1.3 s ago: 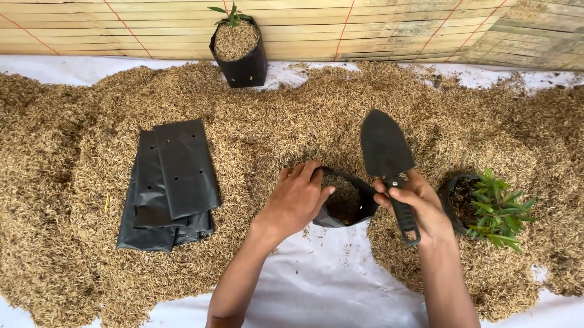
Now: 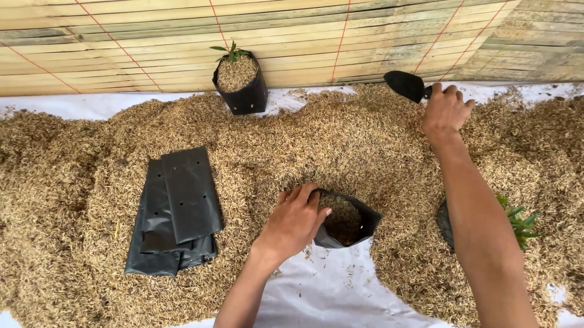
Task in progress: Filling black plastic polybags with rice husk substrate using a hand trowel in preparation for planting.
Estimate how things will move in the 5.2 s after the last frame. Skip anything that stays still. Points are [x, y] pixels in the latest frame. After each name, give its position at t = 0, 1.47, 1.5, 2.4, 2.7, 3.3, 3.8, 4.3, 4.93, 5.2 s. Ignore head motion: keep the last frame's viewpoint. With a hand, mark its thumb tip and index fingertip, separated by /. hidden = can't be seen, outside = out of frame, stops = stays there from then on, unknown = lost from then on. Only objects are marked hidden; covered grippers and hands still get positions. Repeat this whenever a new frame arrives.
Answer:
black hand trowel: [418, 89] [362, 82] [362, 83] [378, 85] [363, 69] [308, 101] [389, 91] [365, 97] [419, 103] [425, 136]
left hand: [325, 210]/[316, 198] [325, 212]/[315, 202] [324, 212]/[314, 203] [328, 210]/[313, 204] [327, 210]/[312, 205] [327, 209]/[316, 199] [329, 211]/[315, 211] [331, 211]/[316, 206] stops
right hand: [437, 105]/[440, 89] [383, 93]/[377, 77] [382, 95]/[376, 77] [399, 86]/[393, 74] [393, 70]/[385, 59] [328, 104]/[321, 102] [414, 89]/[413, 78] [389, 101]/[382, 95] [442, 108]/[443, 102] [444, 142]/[453, 130]

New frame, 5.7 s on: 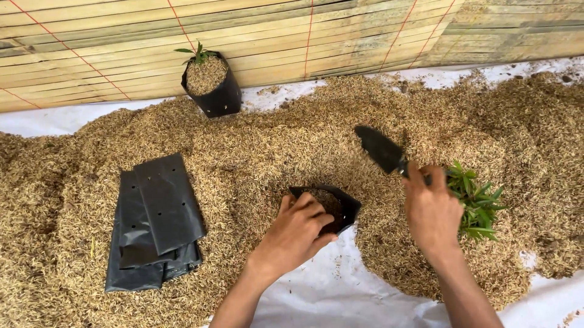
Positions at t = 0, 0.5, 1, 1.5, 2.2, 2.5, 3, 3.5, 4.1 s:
black hand trowel: [392, 159] [421, 216] [398, 201] [395, 199] [379, 216] [368, 208] [414, 217] [386, 198] [398, 197]
left hand: [335, 240]/[330, 221] [326, 244]/[326, 237] [309, 212]/[307, 211] [310, 212]/[306, 213] [310, 198]/[315, 178] [311, 196]/[312, 179] [308, 195]/[307, 183] stops
right hand: [411, 174]/[413, 159] [442, 245]/[447, 230] [413, 223]/[420, 212] [412, 221]/[415, 207] [411, 229]/[402, 210] [401, 223]/[397, 201] [438, 242]/[442, 231] [407, 219]/[408, 208] [423, 219]/[420, 203]

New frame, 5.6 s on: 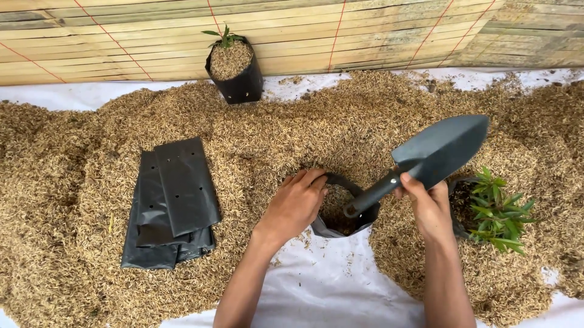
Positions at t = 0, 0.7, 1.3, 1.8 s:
black hand trowel: [416, 166] [371, 188] [379, 191] [366, 196]
right hand: [405, 171]/[397, 172] [368, 189]/[364, 182] [381, 191]/[378, 190] [359, 194]/[358, 192]

